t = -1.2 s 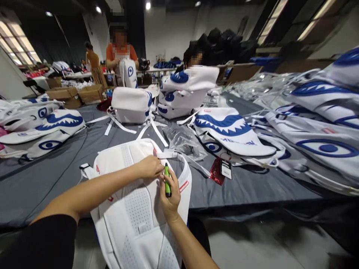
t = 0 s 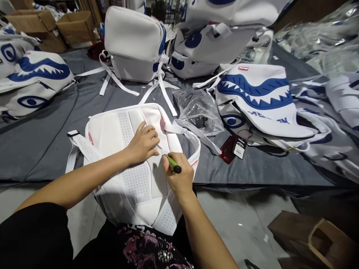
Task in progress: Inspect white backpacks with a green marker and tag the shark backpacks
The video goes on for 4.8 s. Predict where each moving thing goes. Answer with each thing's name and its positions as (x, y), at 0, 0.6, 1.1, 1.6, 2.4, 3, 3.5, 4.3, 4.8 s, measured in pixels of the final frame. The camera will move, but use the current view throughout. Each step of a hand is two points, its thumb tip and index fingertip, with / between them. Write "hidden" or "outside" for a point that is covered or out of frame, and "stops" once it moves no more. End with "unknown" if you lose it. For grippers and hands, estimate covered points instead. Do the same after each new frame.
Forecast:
white shark backpack: (140, 164) (126, 156) (122, 153) (124, 155) (140, 168) (139, 166) (141, 178) (162, 197) (161, 194)
green marker: (173, 164) (184, 151) (180, 151) (179, 151) (181, 152) (179, 150) (179, 168) (180, 209) (186, 184)
left hand: (160, 152)/(156, 145) (156, 151)/(153, 152) (156, 151)/(153, 151) (156, 150)/(154, 150) (159, 152)/(157, 148) (158, 152)/(156, 144) (174, 184)/(157, 161) (159, 157)/(173, 128) (162, 159)/(186, 135)
right hand: (166, 157)/(167, 158) (170, 143)/(174, 150) (166, 144)/(170, 150) (165, 145)/(170, 151) stops

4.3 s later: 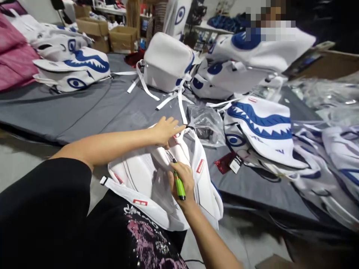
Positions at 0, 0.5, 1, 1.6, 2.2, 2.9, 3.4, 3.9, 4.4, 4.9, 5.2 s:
white shark backpack: (163, 179) (163, 177) (160, 171) (161, 168) (160, 168) (159, 166) (160, 163) (161, 163) (159, 163) (164, 169) (166, 174)
green marker: (178, 183) (186, 170) (186, 156) (185, 159) (187, 159) (183, 159) (184, 160) (181, 158) (182, 160) (175, 156) (172, 156)
left hand: (168, 147)/(185, 127) (169, 151)/(193, 136) (173, 149)/(189, 132) (174, 148)/(189, 132) (174, 151)/(196, 133) (174, 148)/(192, 133) (174, 145)/(192, 134) (174, 144)/(192, 134) (174, 146)/(191, 134) (160, 148)/(186, 129) (159, 143)/(182, 130)
right hand: (170, 173)/(168, 165) (177, 163)/(180, 158) (179, 155)/(179, 154) (179, 159)/(175, 155) (185, 160)/(178, 156) (182, 160)/(174, 156) (184, 161)/(174, 157) (181, 160)/(174, 156) (179, 159)/(175, 158) (171, 155)/(168, 148) (168, 155)/(165, 148)

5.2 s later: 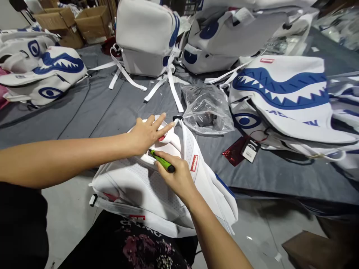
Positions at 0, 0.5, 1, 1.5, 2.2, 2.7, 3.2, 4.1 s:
white shark backpack: (160, 183) (165, 184) (166, 179) (169, 176) (173, 175) (172, 176) (174, 177) (173, 181)
green marker: (162, 161) (161, 163) (160, 162) (156, 158) (154, 154) (154, 154) (156, 155) (161, 152)
left hand: (147, 145)/(173, 124) (142, 144)/(167, 115) (143, 142)/(165, 118) (143, 139)/(165, 119) (143, 138)/(165, 119) (144, 138)/(164, 120) (146, 140)/(165, 118) (145, 147)/(167, 118)
right hand: (157, 162)/(152, 153) (158, 164)/(152, 155) (157, 161)/(154, 153) (149, 158)/(145, 151) (150, 155)/(145, 148) (150, 154)/(145, 147) (152, 155)/(148, 146) (155, 151)/(152, 145)

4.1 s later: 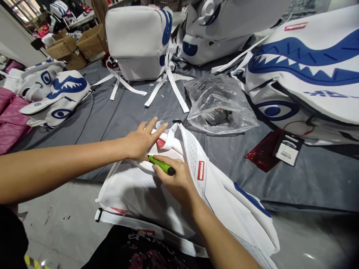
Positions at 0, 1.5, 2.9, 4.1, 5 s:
white shark backpack: (179, 198) (163, 164) (157, 188) (159, 197) (148, 198)
green marker: (162, 165) (157, 165) (250, 159) (253, 132) hidden
black and magenta tag card: hidden hidden hidden (213, 129) (152, 162)
left hand: (146, 158)/(165, 124) (141, 155)/(166, 127) (138, 145)/(163, 128) (140, 149)/(154, 124) (133, 146)/(138, 130)
right hand: (155, 165)/(151, 157) (154, 166)/(147, 157) (225, 145)/(213, 138) (218, 132)/(221, 130) (154, 161)/(153, 162)

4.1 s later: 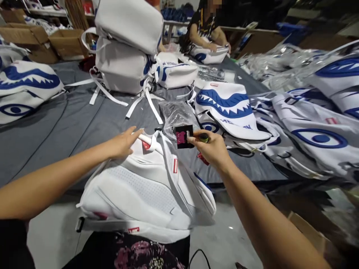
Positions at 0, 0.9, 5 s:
white shark backpack: (146, 191) (137, 190) (165, 72)
green marker: (204, 138) hidden (186, 90)
black and magenta tag card: (184, 136) (140, 161) hidden
left hand: (130, 150)/(142, 130) (127, 146)/(130, 134) (153, 82)/(154, 84)
right hand: (187, 138)/(188, 137) (142, 161)/(140, 162) (182, 79)/(189, 71)

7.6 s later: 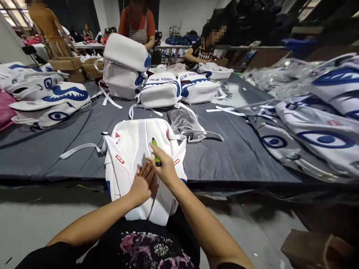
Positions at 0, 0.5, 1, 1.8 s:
white shark backpack with red hang tag: (145, 168) (149, 165) (154, 161) (147, 155)
green marker: (156, 152) (179, 167) (182, 163) (187, 155)
left hand: (153, 180)/(155, 167) (176, 154)/(171, 151) (164, 130)/(161, 127) (167, 152)/(164, 151)
right hand: (157, 157)/(156, 146) (174, 167)/(175, 160) unknown

